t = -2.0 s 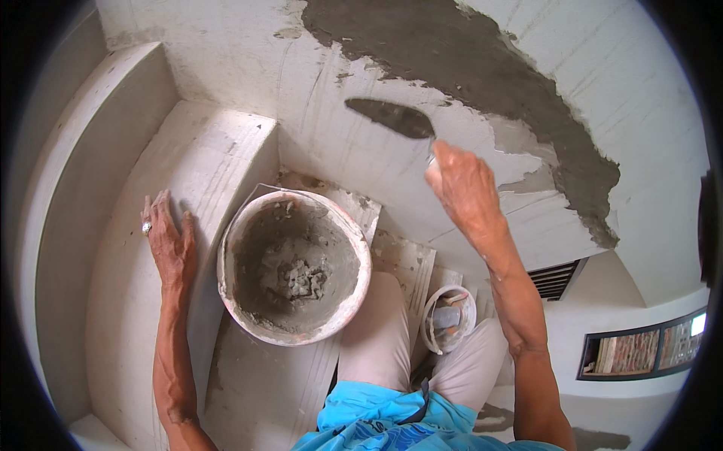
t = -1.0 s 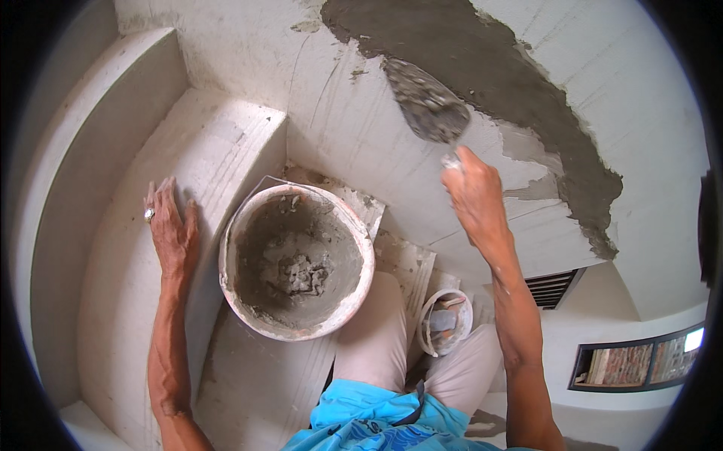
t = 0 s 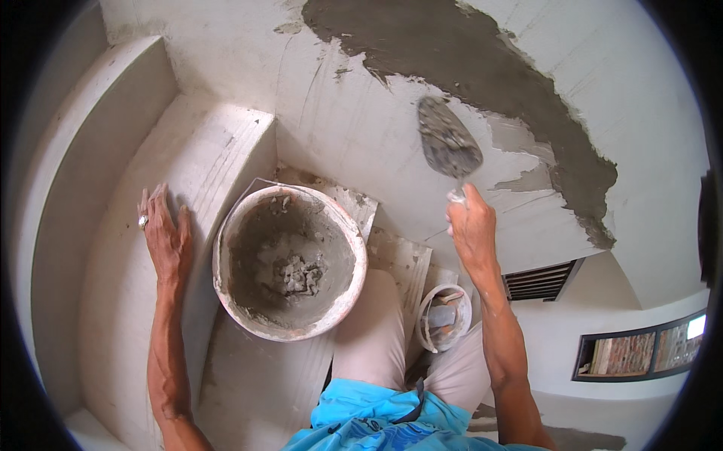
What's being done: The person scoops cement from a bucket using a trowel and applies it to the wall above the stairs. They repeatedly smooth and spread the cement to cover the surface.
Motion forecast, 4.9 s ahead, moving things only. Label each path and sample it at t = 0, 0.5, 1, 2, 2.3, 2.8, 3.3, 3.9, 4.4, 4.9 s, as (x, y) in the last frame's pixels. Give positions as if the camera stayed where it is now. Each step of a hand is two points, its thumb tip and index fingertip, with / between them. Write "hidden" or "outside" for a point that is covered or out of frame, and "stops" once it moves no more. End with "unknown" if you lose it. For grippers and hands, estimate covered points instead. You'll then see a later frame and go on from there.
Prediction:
metal trowel with wooden handle: (453, 152) (465, 195) (335, 238) (297, 284) (297, 295) (318, 274) (368, 163) (384, 117) (395, 104) (379, 100)
right hand: (455, 204)/(461, 208) (466, 237)/(467, 235) (389, 219)/(375, 213) (322, 257)/(316, 253) (321, 269)/(318, 266) (376, 269)/(354, 256) (383, 212)/(377, 199) (371, 166)/(365, 157) (397, 155)/(374, 151) (383, 151)/(358, 152)

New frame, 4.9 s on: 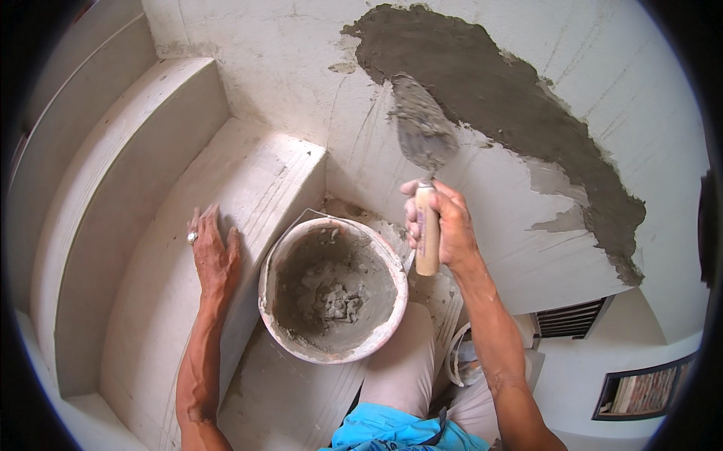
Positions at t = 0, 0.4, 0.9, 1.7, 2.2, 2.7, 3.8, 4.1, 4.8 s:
metal trowel with wooden handle: (428, 143) (437, 163) (459, 171) (431, 143) (449, 157) (454, 170) (436, 149) (413, 130) (419, 135)
right hand: (430, 194)/(407, 192) (431, 222)/(419, 216) (444, 219)/(435, 212) (429, 200)/(422, 199) (442, 214)/(435, 210) (452, 226)/(443, 222) (431, 209)/(427, 205) (401, 187)/(398, 182) (396, 184)/(393, 180)

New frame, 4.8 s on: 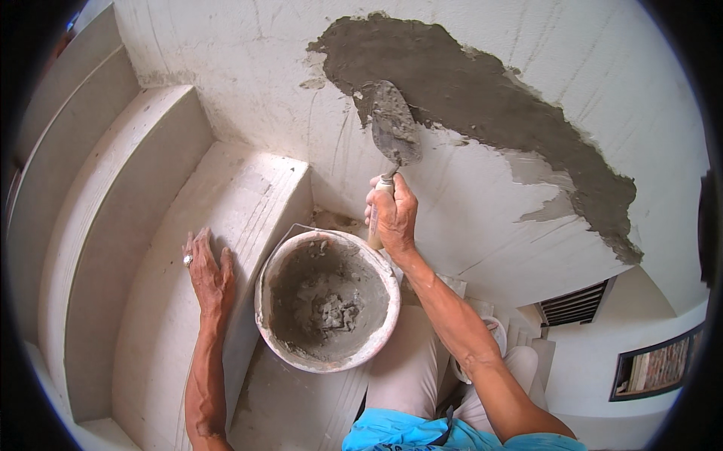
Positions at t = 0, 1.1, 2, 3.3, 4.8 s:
metal trowel with wooden handle: (395, 141) (455, 174) (475, 190) (479, 166) (424, 151)
right hand: (377, 192)/(374, 188) (449, 218)/(439, 215) (498, 245)/(498, 225) (492, 219)/(497, 212) (446, 199)/(454, 195)

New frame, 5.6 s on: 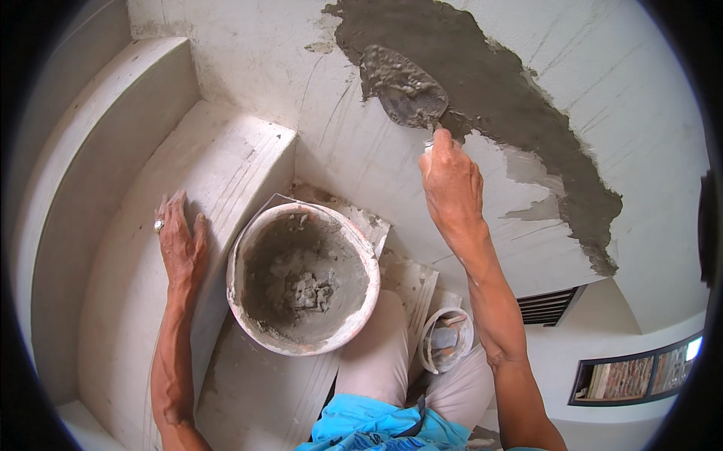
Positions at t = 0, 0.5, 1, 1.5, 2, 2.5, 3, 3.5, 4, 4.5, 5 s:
metal trowel with wooden handle: (416, 100) (400, 106) (389, 122) (410, 113) (413, 110) (427, 104) (428, 105) (415, 99) (403, 104) (428, 114) (435, 129)
right hand: (427, 160)/(439, 160) (419, 156)/(427, 158) (411, 163)/(419, 165) (426, 165)/(434, 165) (430, 168)/(440, 168) (445, 164)/(454, 165) (445, 163)/(452, 163) (433, 155)/(440, 155) (423, 156)/(431, 159) (443, 170)/(450, 171) (457, 177)/(463, 179)

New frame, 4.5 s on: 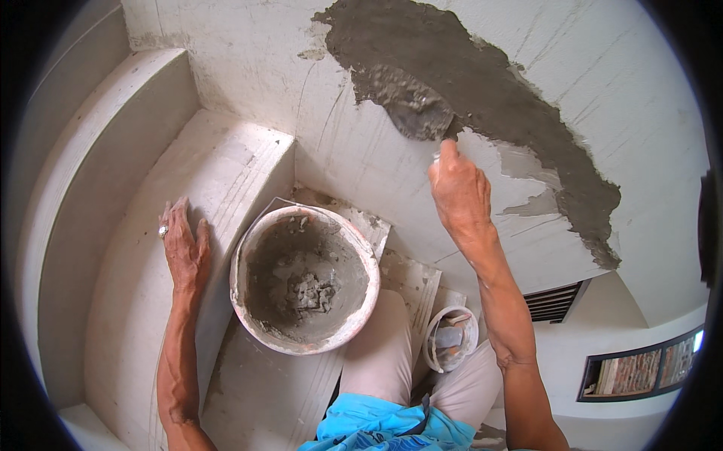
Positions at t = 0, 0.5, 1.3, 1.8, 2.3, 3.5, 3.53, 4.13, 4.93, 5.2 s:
metal trowel with wooden handle: (421, 114) (429, 128) (451, 131) (446, 131) (462, 130) (459, 176) (459, 179) (462, 167) (471, 186) (483, 141)
right hand: (439, 168)/(446, 169) (453, 174)/(459, 176) (471, 187)/(477, 187) (467, 188)/(474, 189) (482, 188)/(488, 188) (486, 216)/(490, 215) (485, 218)/(490, 217) (487, 212)/(492, 212) (498, 221)/(502, 220) (504, 198)/(508, 197)

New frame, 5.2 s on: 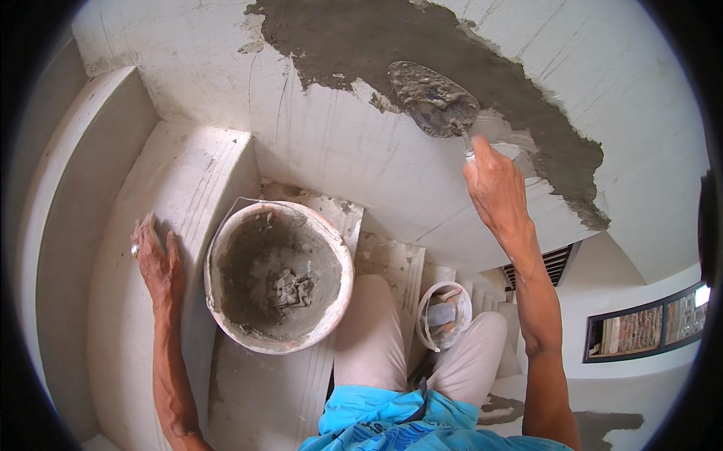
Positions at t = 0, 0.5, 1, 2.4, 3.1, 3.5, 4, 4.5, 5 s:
metal trowel with wooden handle: (444, 109) (456, 113) (443, 87) (400, 94) (407, 53) (410, 76) (422, 95) (448, 120) (423, 93)
right hand: (473, 167)/(478, 165) (483, 169)/(489, 167) (476, 149)/(482, 147) (442, 144)/(450, 144) (437, 115)/(447, 117) (449, 134)/(457, 138) (459, 148)/(468, 150) (476, 167)/(482, 166) (461, 144)/(466, 143)

